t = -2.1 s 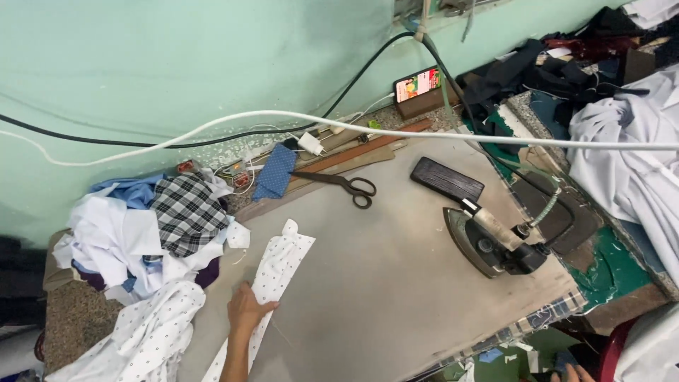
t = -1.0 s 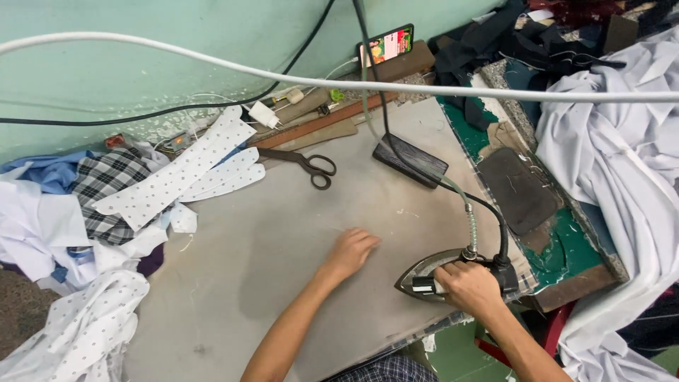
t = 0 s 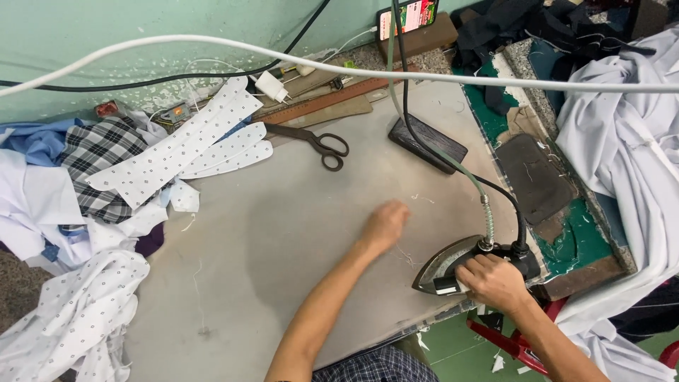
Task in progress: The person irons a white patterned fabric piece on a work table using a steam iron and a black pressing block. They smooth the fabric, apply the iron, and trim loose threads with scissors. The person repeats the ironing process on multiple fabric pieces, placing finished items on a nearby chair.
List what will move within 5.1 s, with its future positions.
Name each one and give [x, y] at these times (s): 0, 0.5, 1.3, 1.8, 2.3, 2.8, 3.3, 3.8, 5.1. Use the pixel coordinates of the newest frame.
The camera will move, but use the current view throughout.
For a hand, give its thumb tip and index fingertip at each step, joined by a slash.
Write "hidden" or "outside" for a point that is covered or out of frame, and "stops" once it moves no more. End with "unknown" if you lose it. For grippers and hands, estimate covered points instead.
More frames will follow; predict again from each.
steam iron: [467, 271] [474, 256] [474, 205] [477, 186] [477, 183] [483, 201] [482, 200] [428, 210] [392, 165]
left hand: [406, 215]/[406, 216] [416, 206]/[408, 208] [403, 193]/[399, 185] [438, 208]/[414, 187] [414, 233]/[394, 206] [417, 174]/[413, 171] [414, 278]/[409, 278] outside outside/[141, 374]
right hand: [467, 285]/[466, 275] [473, 260]/[477, 257] [484, 186]/[487, 185] [486, 164]/[487, 165] [487, 159]/[488, 161] [490, 185]/[490, 187] [489, 182]/[492, 183] [411, 202]/[430, 196] [169, 328]/[175, 311]

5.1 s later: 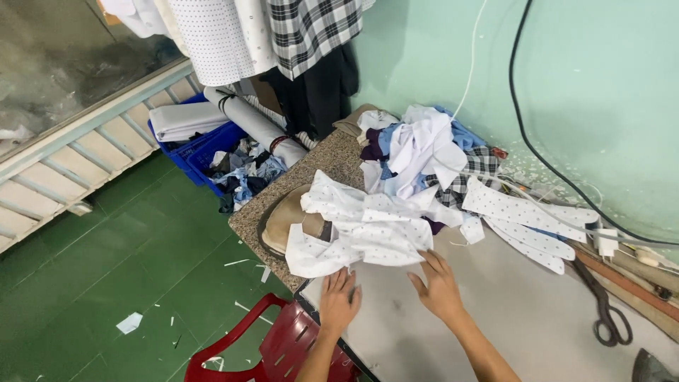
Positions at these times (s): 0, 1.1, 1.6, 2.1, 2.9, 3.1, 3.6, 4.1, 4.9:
steam iron: [655, 368] [655, 368] outside outside outside stops
large white patterned fabric piece: [371, 221] [446, 325] [562, 381] [488, 145] stops
white patterned fabric panel: hidden [463, 272] [463, 272] [463, 272] outside outside outside [452, 223] [452, 223]
white patterned shirt front panel: [315, 255] [315, 255] [315, 255] [315, 255] [315, 255] [315, 255] [315, 255] [352, 289] outside
left hand: [359, 287]/[355, 272] [443, 358]/[460, 350] [545, 306]/[552, 306] [440, 333]/[442, 314] outside outside outside [400, 295]/[391, 293] [373, 341]/[363, 324]
right hand: [411, 274]/[420, 271] outside outside outside outside outside outside outside outside

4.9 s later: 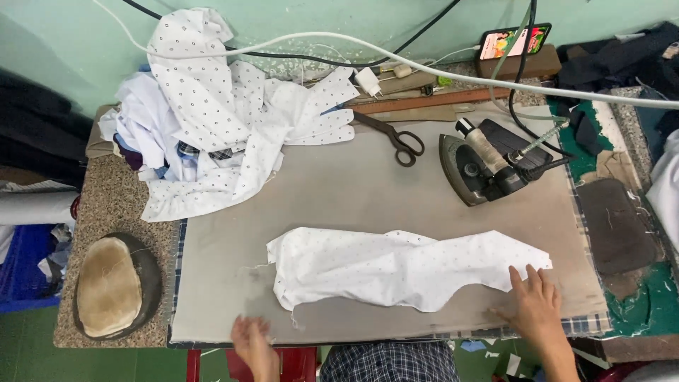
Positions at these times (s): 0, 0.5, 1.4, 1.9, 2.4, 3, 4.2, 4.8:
steam iron: [483, 166] [483, 166] [479, 168] [513, 193] [519, 194] [519, 194] [518, 174] [526, 175]
white patterned shirt front panel: [398, 270] [397, 271] [381, 310] [382, 305] [377, 314] [378, 293] [376, 278] [381, 253]
left hand: [255, 322]/[240, 316] [313, 274]/[281, 256] [312, 266]/[306, 252] [304, 275]/[299, 272] [280, 293]/[279, 283] [224, 337]/[223, 339] [305, 268]/[289, 247] [301, 225]/[289, 210]
right hand: [492, 311]/[514, 267] [439, 292]/[442, 270] [478, 162]/[480, 140] [523, 182]/[522, 168] [458, 269]/[456, 268] [523, 341]/[511, 337] [537, 155]/[533, 137] [449, 218]/[466, 198]

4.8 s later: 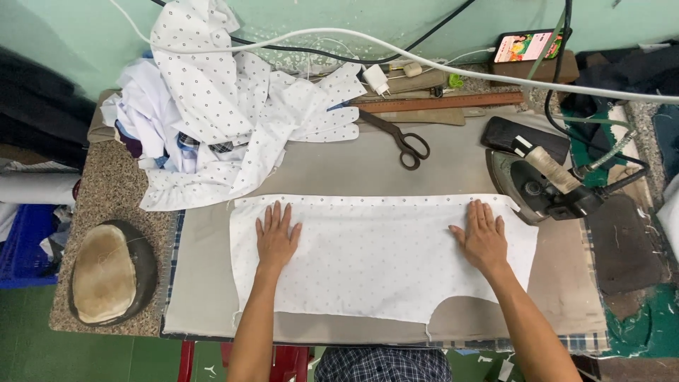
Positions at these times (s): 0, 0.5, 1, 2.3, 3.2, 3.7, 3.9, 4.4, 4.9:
steam iron: [536, 186] [536, 186] [536, 186] [593, 239] [551, 225] [336, 291] [300, 303] [293, 310] [297, 308]
white patterned shirt front panel: [380, 256] [370, 246] stops
left hand: [300, 222]/[289, 206] [350, 247]/[343, 225] [273, 271]/[248, 255] [395, 254]/[374, 231] [355, 265]/[330, 245] [276, 273]/[257, 258] [231, 292]/[215, 281] [217, 301]/[205, 288] [216, 321]/[196, 308]
right hand: [452, 223]/[470, 204] [388, 254]/[391, 235] [563, 261]/[572, 247] [603, 228]/[627, 205] [543, 209]/[561, 192] [309, 296]/[331, 282] [277, 314]/[292, 293] [273, 315]/[284, 295] [273, 319]/[286, 297]

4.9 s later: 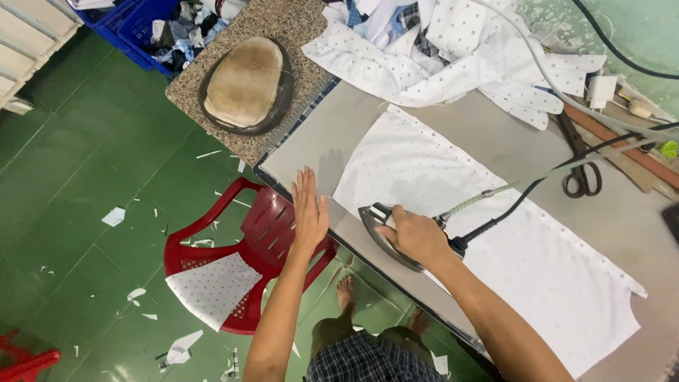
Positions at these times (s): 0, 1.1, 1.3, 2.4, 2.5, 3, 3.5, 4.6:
steam iron: [401, 237] [495, 323] [493, 321] [490, 315] [486, 309] [421, 253] [396, 238] [350, 203]
left hand: [323, 195]/[313, 172] [397, 222]/[379, 199] [397, 222]/[377, 197] [428, 224]/[423, 196] [403, 209]/[395, 183] [331, 210]/[321, 189] [337, 215]/[333, 192] [328, 240]/[303, 227]
right hand: [383, 230]/[399, 221] [478, 327]/[489, 317] [473, 325]/[485, 306] [481, 324]/[487, 290] [474, 311]/[483, 284] [404, 242]/[416, 225] [379, 231]/[392, 214] [326, 199]/[342, 185]

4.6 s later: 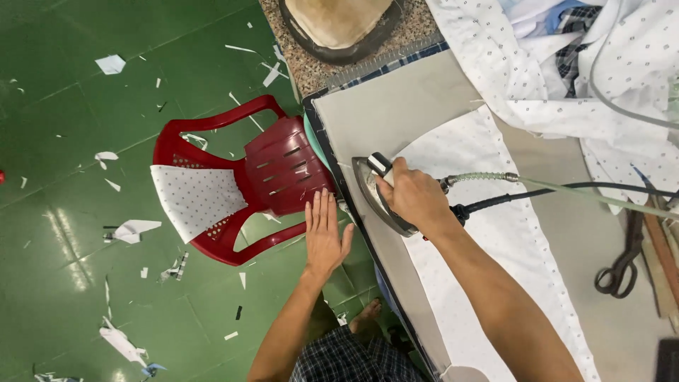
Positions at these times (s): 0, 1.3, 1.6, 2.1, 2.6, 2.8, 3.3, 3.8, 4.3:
steam iron: [395, 196] [493, 297] [529, 358] outside outside outside outside [510, 353] [446, 284]
black pressing block: [668, 362] [668, 362] [668, 362] [668, 362] outside [649, 380] [553, 317] [395, 209] [385, 183]
left hand: [352, 222]/[334, 195] [415, 214]/[422, 177] [467, 239]/[477, 206] [551, 285]/[577, 260] outside outside/[675, 381] [546, 334]/[572, 318] [365, 211]/[417, 203] [375, 189]/[404, 182]
right hand: [377, 182]/[399, 175] [478, 272]/[485, 281] [530, 329]/[527, 341] outside outside outside outside [494, 339]/[497, 328] [422, 273]/[439, 271]

